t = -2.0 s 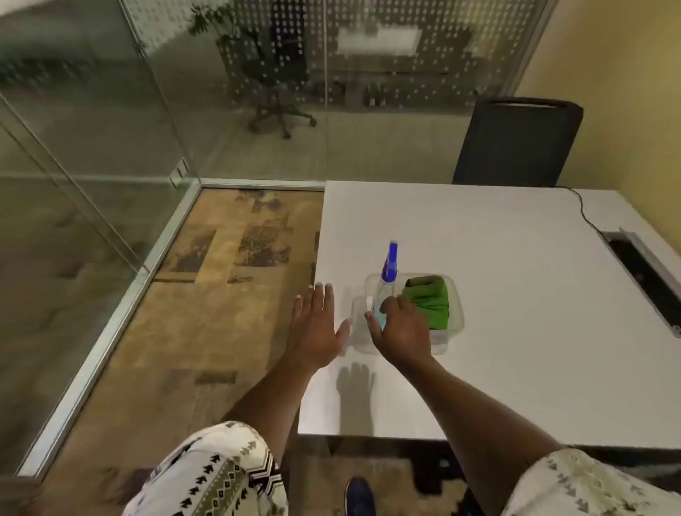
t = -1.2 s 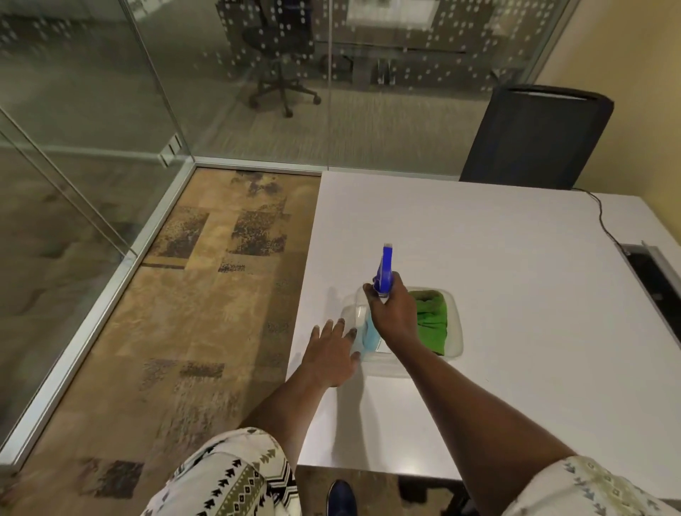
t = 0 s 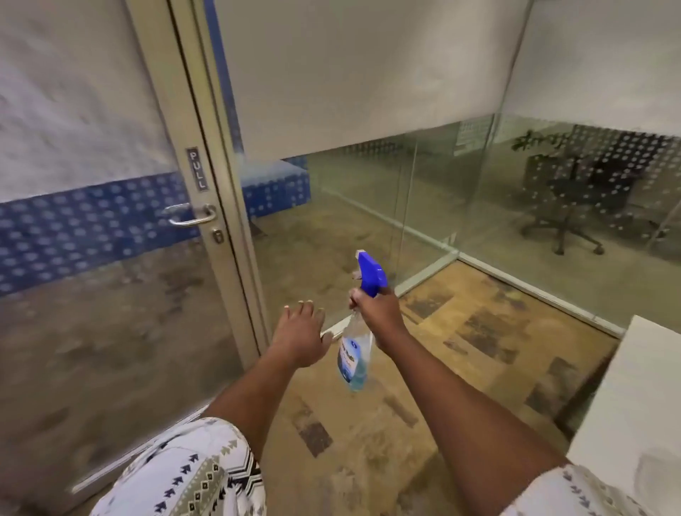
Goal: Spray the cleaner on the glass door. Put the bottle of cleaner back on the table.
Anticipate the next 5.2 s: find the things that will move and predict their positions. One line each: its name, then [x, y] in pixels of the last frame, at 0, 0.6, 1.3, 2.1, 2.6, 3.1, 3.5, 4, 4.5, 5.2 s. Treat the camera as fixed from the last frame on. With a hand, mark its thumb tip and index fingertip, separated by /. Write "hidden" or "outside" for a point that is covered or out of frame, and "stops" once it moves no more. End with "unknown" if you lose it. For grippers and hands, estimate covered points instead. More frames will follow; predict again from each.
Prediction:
clear spray bottle with blue nozzle: [360, 328] [167, 267] outside [17, 137] [133, 166] [159, 232] [218, 285] [324, 331] [494, 359] [676, 430]
left hand: [330, 330]/[320, 308] [119, 252]/[99, 234] outside outside [12, 173]/outside [99, 227]/[73, 212] [191, 260]/[177, 242] [330, 326]/[324, 313] [511, 359]/[498, 352] outside/[680, 421]
right hand: [353, 295]/[350, 279] [130, 217]/[136, 222] outside outside [97, 97]/[110, 115] [119, 180]/[131, 190] [191, 245]/[196, 247] [306, 278]/[313, 281] [493, 320]/[497, 328] outside

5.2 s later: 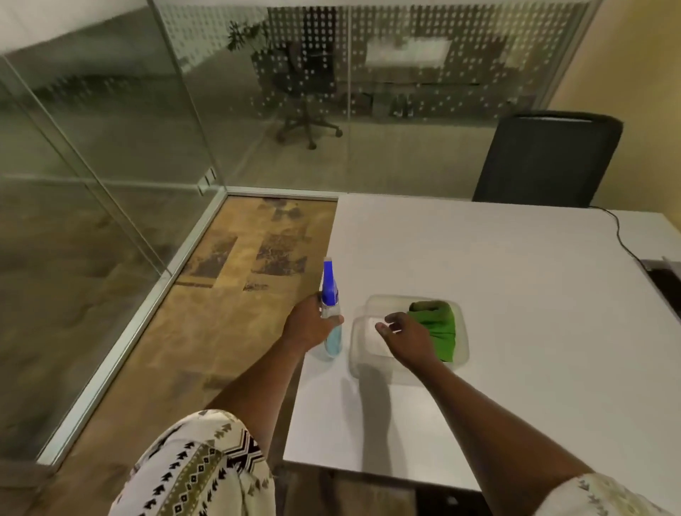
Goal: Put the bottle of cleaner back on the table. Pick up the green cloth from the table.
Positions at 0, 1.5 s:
green cloth with black trim: [436, 328] [423, 334]
left hand: [344, 318]/[331, 303] [377, 376]/[375, 345]
right hand: [377, 324]/[385, 323] [422, 306]/[424, 303]

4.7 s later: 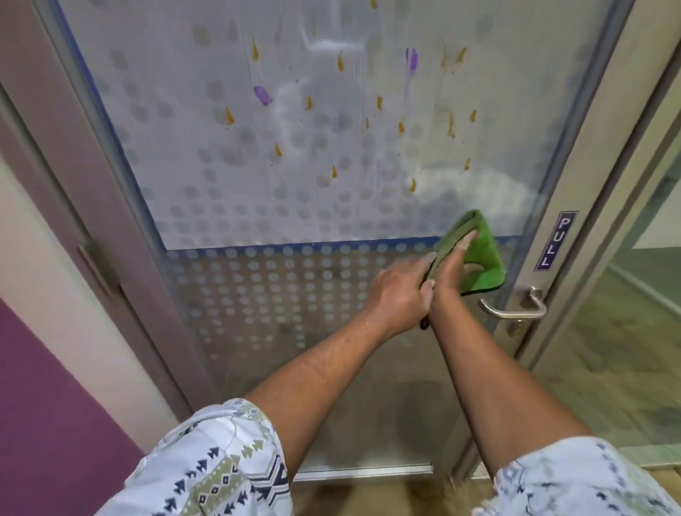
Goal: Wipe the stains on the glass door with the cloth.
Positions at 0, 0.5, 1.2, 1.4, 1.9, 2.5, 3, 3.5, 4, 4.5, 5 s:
green cloth with black trim: [468, 261] [397, 246] [363, 217] [416, 202] [512, 102] [533, 78] [503, 82] [465, 35] outside outside outside
left hand: [431, 281]/[432, 253] [242, 248]/[229, 231] [207, 207]/[179, 169] [215, 171]/[186, 125] [197, 98]/[160, 46] stops
right hand: [469, 233]/[464, 258] [363, 205]/[419, 235] [306, 216]/[361, 194] [367, 192]/[427, 169] [474, 75]/[566, 41] [493, 82]/outside [465, 101]/[473, 40] [420, 60]/outside outside outside outside

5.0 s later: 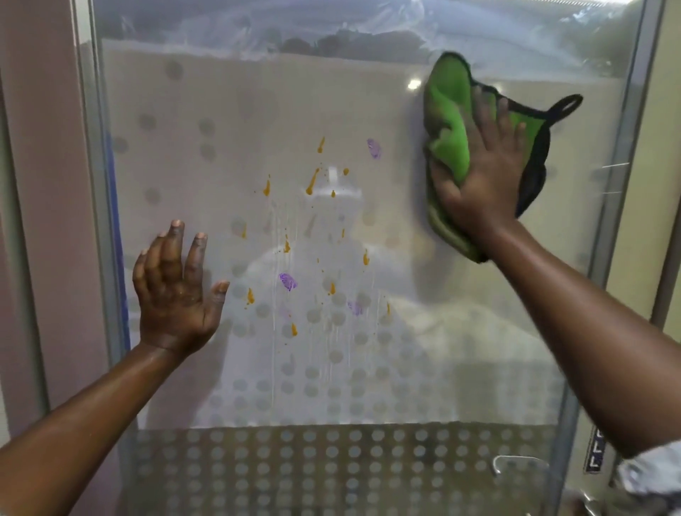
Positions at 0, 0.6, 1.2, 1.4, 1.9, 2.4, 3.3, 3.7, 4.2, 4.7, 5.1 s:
green cloth with black trim: [484, 154] [405, 127] [420, 214] [425, 256] [415, 354] [388, 387] [384, 375] [368, 250] [353, 173] [292, 156] [326, 107]
right hand: [436, 160]/[461, 98] [359, 149]/[369, 81] [376, 231]/[384, 174] [406, 284]/[385, 241] [402, 377]/[385, 336] [344, 383]/[394, 350] [362, 342]/[425, 356] [317, 269]/[341, 211] [306, 200]/[317, 126] [264, 194]/[247, 121] [299, 137]/[275, 72]

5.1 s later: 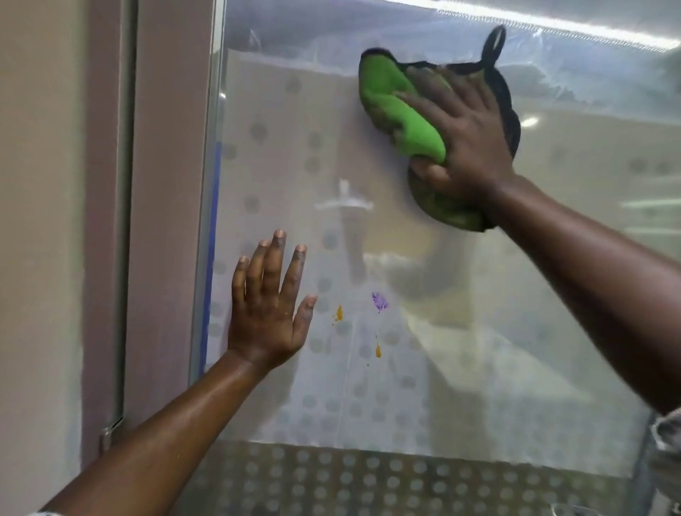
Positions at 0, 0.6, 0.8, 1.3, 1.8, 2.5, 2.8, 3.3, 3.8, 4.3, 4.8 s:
green cloth with black trim: [445, 133] [435, 158] [389, 279] [418, 311] [355, 314] [345, 189] [265, 286] [298, 316] [208, 281] [221, 449] [361, 257]
left hand: [308, 291]/[296, 244] [305, 291]/[296, 245] [303, 289]/[293, 245] [285, 283]/[283, 240] [206, 277]/[195, 228] [188, 284]/[194, 228] [187, 280]/[190, 228] [133, 290]/[128, 235] [127, 301]/[128, 250] stops
right hand: [412, 159]/[397, 94] [394, 185]/[393, 116] [376, 316]/[346, 264] [373, 332]/[393, 269] [300, 328]/[331, 269] [289, 191]/[318, 130] [234, 315]/[229, 255] [281, 338]/[254, 287] [171, 312]/[156, 252] [222, 492]/[186, 468] [342, 287]/[315, 247]

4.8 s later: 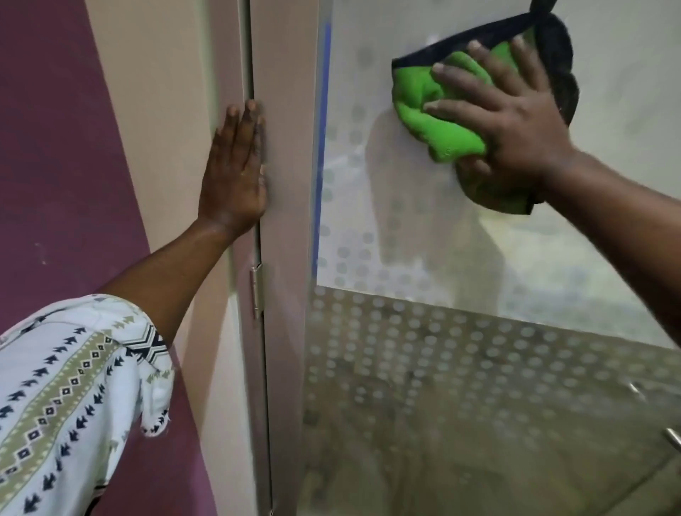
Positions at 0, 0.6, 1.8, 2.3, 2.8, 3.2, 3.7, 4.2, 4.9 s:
green cloth with black trim: [484, 112] [434, 287] [407, 352] [414, 416] outside outside outside outside outside
left hand: [257, 164]/[254, 113] [344, 272]/[339, 228] [347, 364]/[346, 324] [352, 424]/[352, 383] outside/[381, 494] outside outside [501, 460]/[509, 479] outside
right hand: [456, 148]/[431, 103] [435, 308]/[406, 286] [394, 388]/[380, 338] [407, 443]/[382, 410] outside outside/[432, 515] outside/[520, 508] outside outside

